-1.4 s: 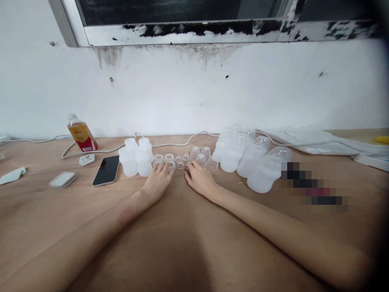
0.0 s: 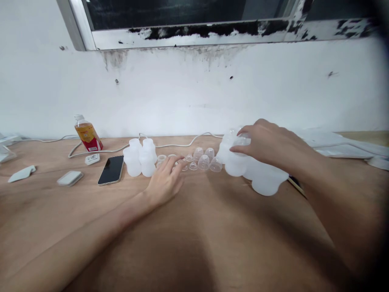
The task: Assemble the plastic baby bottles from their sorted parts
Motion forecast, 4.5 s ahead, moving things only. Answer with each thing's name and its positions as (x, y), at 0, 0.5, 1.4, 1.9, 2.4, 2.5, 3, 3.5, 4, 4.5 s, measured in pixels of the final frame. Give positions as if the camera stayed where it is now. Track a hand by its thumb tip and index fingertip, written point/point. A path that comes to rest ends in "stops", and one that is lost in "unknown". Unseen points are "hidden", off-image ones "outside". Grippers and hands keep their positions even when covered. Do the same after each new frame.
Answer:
frosted baby bottle body: (236, 164) (180, 181) (172, 176) (177, 183) (176, 179) (176, 181) (176, 180) (126, 182) (127, 172) (127, 172)
clear dome cap: (243, 144) (191, 175) (220, 173) stops
translucent screw ring: (240, 152) (185, 177) (177, 175) (184, 180) (183, 177) (184, 180) (184, 178) (194, 192) (188, 191) (183, 187)
clear silicone nipple: hidden hidden (185, 173) (192, 178) hidden hidden hidden (197, 190) (191, 189) (186, 185)
left hand: (182, 174)/(188, 163) (191, 186)/(185, 173) (185, 184)/(179, 169) (183, 189)/(176, 175) (185, 186)/(178, 173) (185, 188)/(178, 176) (188, 189)/(180, 176) (132, 185)/(125, 176) (137, 183)/(119, 162) (191, 193)/(188, 179)
right hand: (231, 147)/(240, 141) (184, 179)/(183, 178) (205, 168)/(209, 156) (184, 186)/(185, 179) (183, 173)/(182, 171) (185, 178)/(184, 177) (186, 174)/(183, 170) (194, 196)/(192, 185) (183, 188)/(191, 185) (186, 181)/(186, 184)

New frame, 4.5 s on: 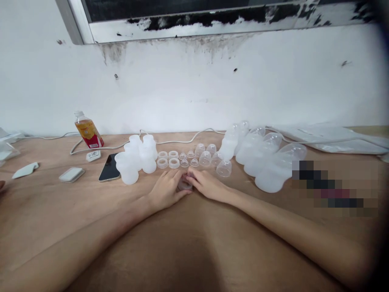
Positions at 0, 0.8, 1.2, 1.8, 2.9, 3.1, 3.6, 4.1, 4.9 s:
translucent screw ring: (184, 185) (176, 175) (176, 175) (175, 175) (172, 172) stops
clear silicone nipple: (187, 182) (191, 173) (189, 173) stops
frosted baby bottle body: (227, 148) (227, 148) (227, 148) (227, 148) (182, 187) (178, 187) (172, 179) (177, 192) (179, 183)
clear dome cap: (233, 131) (233, 131) (233, 131) (233, 131) (199, 180) (193, 184) (211, 171) stops
translucent screw ring: (231, 138) (231, 138) (231, 138) (231, 138) (190, 184) (184, 185) (180, 178) (189, 191) (185, 181)
left hand: (191, 191)/(189, 177) (177, 181)/(178, 170) (176, 180)/(177, 170) (176, 180)/(177, 169) (193, 194)/(189, 180) (197, 198)/(185, 181) (190, 189)/(181, 177) (191, 201)/(191, 179) (186, 196)/(185, 169)
right hand: (186, 178)/(187, 182) (190, 174)/(189, 169) (191, 175)/(190, 168) (200, 165)/(194, 164) (191, 180)/(189, 176) (192, 188)/(185, 177) (207, 172)/(207, 165) (185, 190)/(189, 194) (189, 178)/(189, 182)

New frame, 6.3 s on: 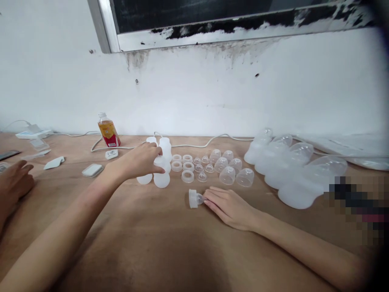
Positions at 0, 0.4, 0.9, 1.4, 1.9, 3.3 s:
translucent screw ring: (193, 199) (195, 195) (199, 193) (197, 193) (198, 200) (179, 173)
clear silicone nipple: (201, 199) (202, 198) (203, 196) (202, 194) (202, 200) (212, 178)
left hand: (165, 169)/(162, 156) (163, 169)/(165, 150) (198, 195)/(199, 194) (201, 198)/(202, 192) (197, 205)/(192, 196) (160, 176)/(162, 178)
right hand: (206, 201)/(206, 206) (207, 202)/(212, 210) (206, 202)/(208, 209) (202, 198)/(207, 201) (207, 201)/(206, 205) (212, 186)/(210, 186)

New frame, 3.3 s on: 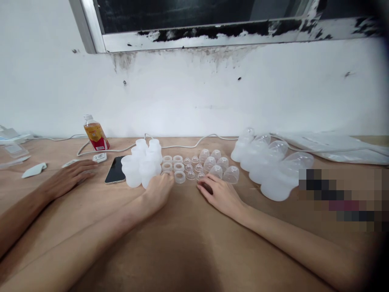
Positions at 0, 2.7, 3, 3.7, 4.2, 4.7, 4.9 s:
frosted baby bottle body: (279, 182) (189, 194) (171, 194) (159, 201) (161, 202) (186, 198) (188, 195)
clear dome cap: (301, 162) (224, 177) (206, 199) (236, 180) stops
translucent screw ring: (292, 170) (211, 184) (196, 198) (183, 189) (185, 191) (196, 195) (196, 194)
clear silicone nipple: hidden hidden hidden (193, 188) (195, 189) (198, 185) (200, 183)
left hand: (149, 178)/(151, 180) (170, 149)/(172, 136) (200, 209)/(194, 194) (196, 201)/(185, 184) (197, 204)/(185, 185) (197, 204)/(196, 182) (194, 204)/(193, 177)
right hand: (201, 185)/(199, 185) (216, 181)/(209, 171) (201, 208)/(198, 203) (241, 186)/(228, 177) (235, 184)/(230, 172) (192, 193)/(194, 197) (198, 203)/(191, 194)

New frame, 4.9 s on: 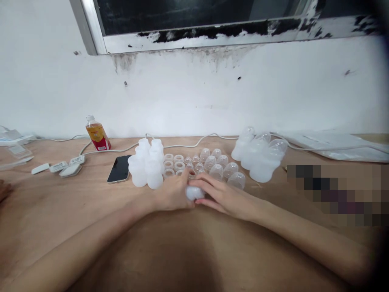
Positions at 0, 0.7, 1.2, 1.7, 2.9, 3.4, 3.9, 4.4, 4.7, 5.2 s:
frosted baby bottle body: (190, 193) (187, 190) (128, 189) (132, 184) stops
translucent screw ring: (197, 191) (200, 178) (198, 195) (194, 193) (184, 184) (184, 182) hidden hidden hidden hidden
clear silicone nipple: (201, 181) (207, 174) (201, 193) (196, 190) (197, 180) stops
frosted baby bottle body: (263, 166) (263, 166) (263, 166) (263, 166) (263, 166) (265, 167) (246, 231) (188, 198) (188, 198) (179, 188)
clear dome cap: (278, 148) (278, 148) (278, 148) (278, 148) (278, 148) (275, 143) (256, 191) (209, 188) (209, 190) (224, 188)
translucent screw ring: (272, 155) (272, 155) (272, 155) (272, 155) (272, 155) (263, 180) (252, 209) (198, 192) (197, 194) (187, 185)
left hand: (195, 201)/(195, 175) (197, 203)/(190, 180) (139, 186)/(130, 175) unknown
right hand: (199, 201)/(192, 192) (208, 175)/(203, 173) (198, 195)/(199, 194) (193, 187)/(194, 189) (196, 185)/(195, 176) (257, 138)/(274, 127) (259, 200)/(250, 186) (204, 198)/(198, 187) (205, 200)/(199, 190) (227, 190)/(220, 181)

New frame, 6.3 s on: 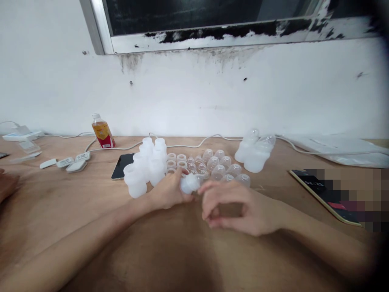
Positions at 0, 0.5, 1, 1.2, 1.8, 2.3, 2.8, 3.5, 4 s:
frosted baby bottle body: (185, 186) (186, 189) (176, 202) (165, 199) (153, 190) (152, 185) (150, 180) stops
translucent screw ring: (192, 182) (195, 186) (211, 205) (208, 205) (201, 208) (200, 206) (196, 205) (172, 185) (173, 183)
clear silicone nipple: (199, 179) (202, 184) (213, 201) (209, 202) (203, 204) (202, 203) (198, 202) (214, 190) (207, 183)
left hand: (195, 198)/(188, 174) (199, 204)/(191, 176) (199, 202)/(189, 188) (169, 195)/(172, 185) (154, 181)/(159, 170) (176, 188)/(178, 172) (202, 213)/(202, 185) (169, 194)/(173, 195) (171, 190)/(178, 187)
right hand: (209, 222)/(204, 221) (203, 188)/(198, 184) (218, 202)/(216, 199) (204, 207)/(210, 202) (193, 201)/(195, 198) (194, 198)/(193, 197) (197, 196)/(191, 191) (216, 190)/(216, 185) (213, 183)/(209, 181)

